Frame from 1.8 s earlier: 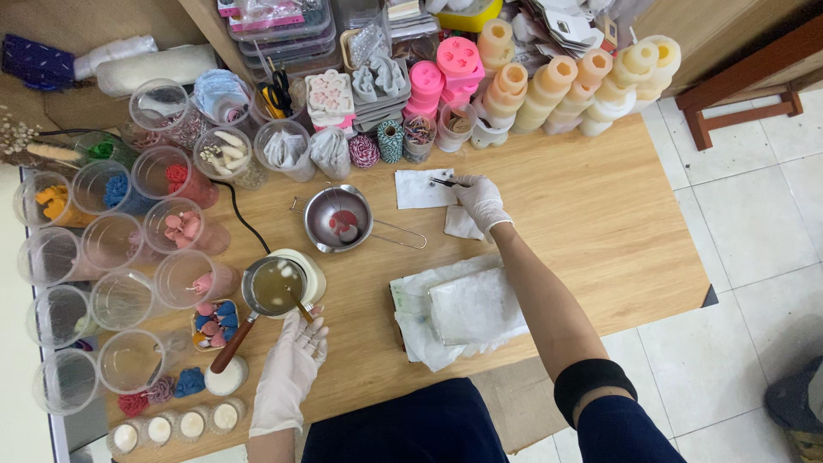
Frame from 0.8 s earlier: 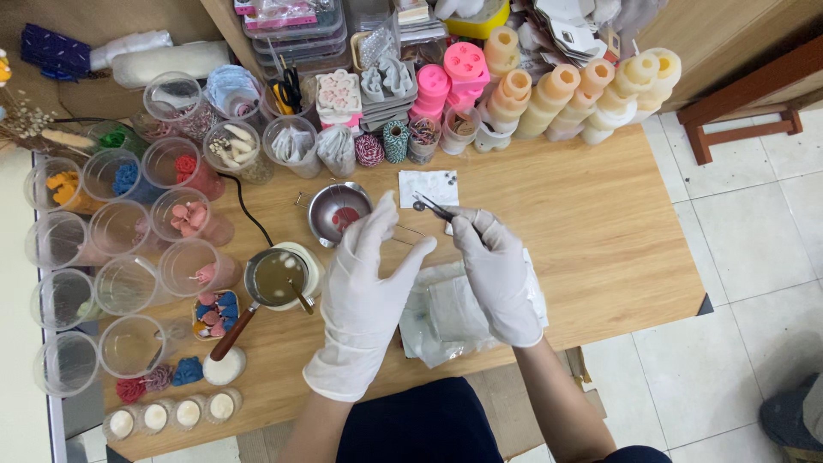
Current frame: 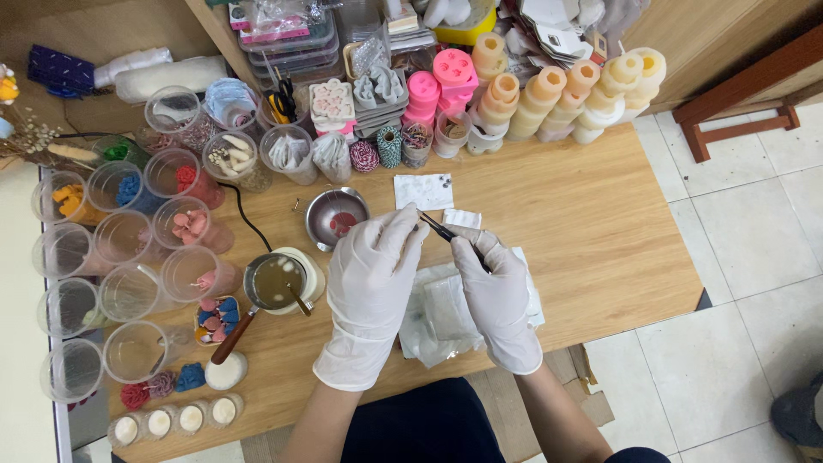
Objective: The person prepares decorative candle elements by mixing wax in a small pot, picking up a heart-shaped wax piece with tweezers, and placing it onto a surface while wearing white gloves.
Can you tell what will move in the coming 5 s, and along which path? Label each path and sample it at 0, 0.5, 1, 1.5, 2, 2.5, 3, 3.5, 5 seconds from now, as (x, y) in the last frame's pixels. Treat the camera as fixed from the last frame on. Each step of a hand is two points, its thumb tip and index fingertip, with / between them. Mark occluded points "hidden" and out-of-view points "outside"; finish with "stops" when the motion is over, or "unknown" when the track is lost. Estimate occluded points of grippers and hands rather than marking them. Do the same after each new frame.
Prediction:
black tweezers: (441, 229) (460, 236) (444, 249) (447, 249) (443, 190) (445, 197) (456, 198) (445, 205) (464, 201)
small steel wax pot with wooden handle: (276, 283) (276, 283) (276, 283) (276, 283) (276, 283) (276, 283) (276, 283) (276, 283) (254, 294)
left hand: (421, 233)/(413, 208) (400, 238)/(386, 217) (388, 242)/(394, 233) (392, 244)/(400, 230) (337, 281)/(340, 261) (342, 288)/(348, 274) (333, 293)/(339, 280) (192, 321)/(258, 280) (242, 338)/(214, 327)
right hand: (456, 244)/(451, 230) (464, 250)/(463, 235) (443, 262)/(445, 248) (445, 256)/(444, 247) (444, 191)/(445, 187) (447, 201)/(449, 195) (456, 202)/(458, 198) (425, 200)/(429, 197) (294, 290)/(310, 276)

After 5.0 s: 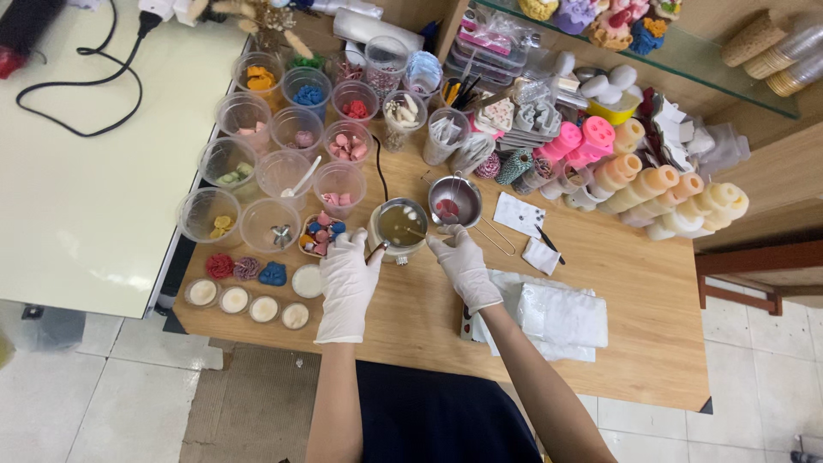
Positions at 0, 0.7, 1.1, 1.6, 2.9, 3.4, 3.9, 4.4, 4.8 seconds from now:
black tweezers: (550, 244) (550, 244) (549, 234) (562, 208) (433, 235) (426, 241) (431, 240) (435, 237) (436, 234)
left hand: (382, 253)/(363, 233) (434, 228)/(449, 230) (427, 244)/(438, 247) (425, 250)/(435, 253) (416, 254)/(430, 258) stops
right hand: (432, 237)/(443, 234) (568, 244)/(572, 238) (557, 243)/(564, 243) (571, 221)/(570, 218) (442, 239)/(445, 235) (435, 244)/(438, 241) (442, 243)/(444, 240) stops

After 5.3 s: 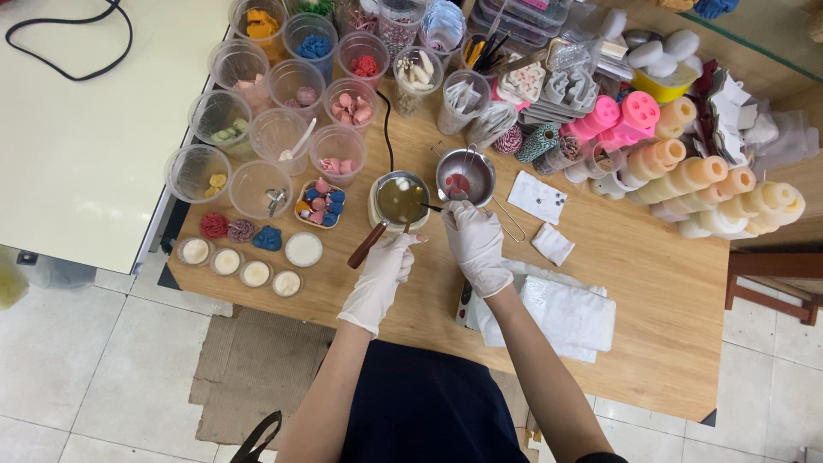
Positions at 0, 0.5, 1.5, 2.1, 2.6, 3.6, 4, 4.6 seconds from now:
black tweezers: (436, 208) (438, 219) (422, 227) (435, 215) (431, 218) (423, 217) (429, 217) (431, 218)
left hand: (409, 235)/(424, 241) (398, 235)/(413, 241) (397, 230)/(422, 237) (394, 229)/(419, 235) (397, 233)/(403, 237) (400, 235)/(401, 235) (403, 235)/(403, 235) (408, 234)/(423, 253)
right hand: (446, 215)/(447, 213) (447, 225)/(451, 221) (436, 232)/(436, 230) (444, 221)/(448, 218) (440, 221)/(444, 219) (434, 221)/(439, 220) (441, 221)/(444, 221) (442, 224)/(445, 223)

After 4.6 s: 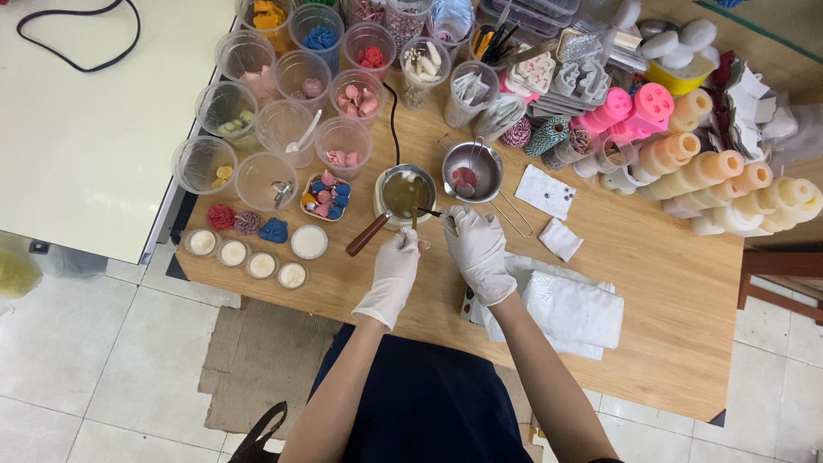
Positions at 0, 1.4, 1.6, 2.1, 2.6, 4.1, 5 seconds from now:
black tweezers: (435, 213) (435, 212) (440, 201) (433, 198) (429, 188) (448, 192) (454, 197)
left hand: (412, 230)/(426, 249) (410, 227)/(425, 246) (410, 228)/(424, 248) (399, 223)/(411, 249) (383, 225)/(372, 255) (389, 243)/(374, 208) (385, 239)/(377, 204)
right hand: (446, 220)/(449, 218) (446, 218)/(449, 213) (449, 208)/(453, 204) (436, 200)/(442, 196) (438, 187)/(445, 188) (457, 191)/(471, 193) (464, 192)/(475, 198)

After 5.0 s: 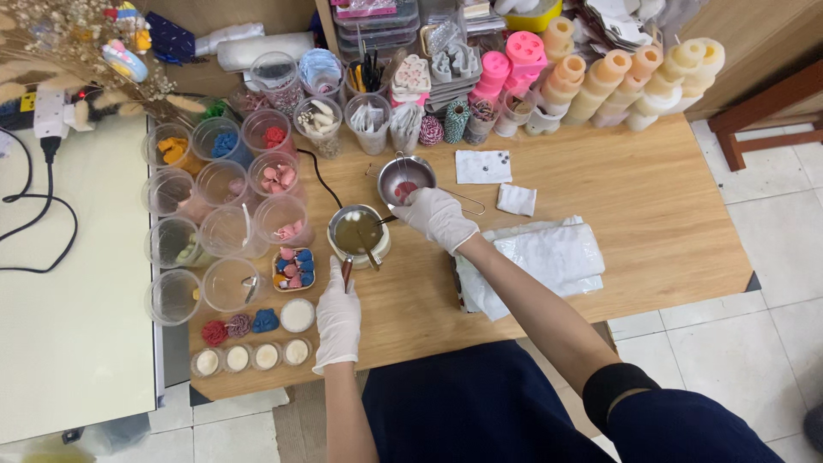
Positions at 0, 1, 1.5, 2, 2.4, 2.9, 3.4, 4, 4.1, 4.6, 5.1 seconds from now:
black tweezers: (390, 219) (389, 218) (392, 215) (393, 213) (396, 210) (495, 173) (481, 174) (472, 186) stops
gold stirring spoon: (369, 255) (369, 255) (369, 255) (369, 255) (369, 255) (369, 255) (369, 255) (369, 255) (369, 255) (373, 258) (360, 214)
left hand: (351, 282)/(330, 256) (354, 283)/(331, 255) (355, 284)/(332, 256) (357, 284)/(335, 256) (358, 281)/(335, 256) (350, 310)/(335, 304) (373, 276)/(383, 271) (366, 260)/(376, 259) (364, 266)/(382, 260) (418, 355)/(391, 381) (364, 433)/(338, 391)
right hand: (394, 210)/(409, 210) (395, 208)/(405, 208) (398, 206)/(410, 208) (401, 207)/(416, 207) (408, 203)/(418, 207) (504, 176)/(503, 175) (485, 182)/(491, 181) (484, 174)/(491, 170) (484, 185)/(490, 180) (359, 277)/(357, 252) (362, 203)/(355, 210)

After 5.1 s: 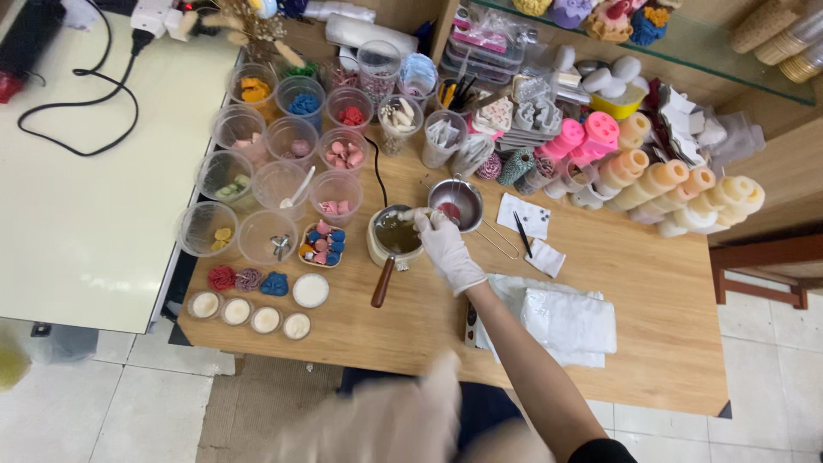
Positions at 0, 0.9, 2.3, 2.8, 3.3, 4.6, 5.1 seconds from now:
small steel wax pot with wooden handle: (397, 230) (381, 230) (384, 231) (390, 226) stops
left hand: (471, 416)/(425, 374) (367, 265)/(385, 280) (369, 265)/(384, 284) (458, 298)/(442, 269) (569, 347)/(580, 337) (364, 206)/(360, 183) (383, 274)/(367, 267)
right hand: (416, 212)/(406, 215) (401, 215)/(394, 218) (419, 209)/(414, 215) (548, 191)/(512, 167) (663, 216)/(631, 165) (411, 282)/(428, 249) (408, 238)/(425, 226)

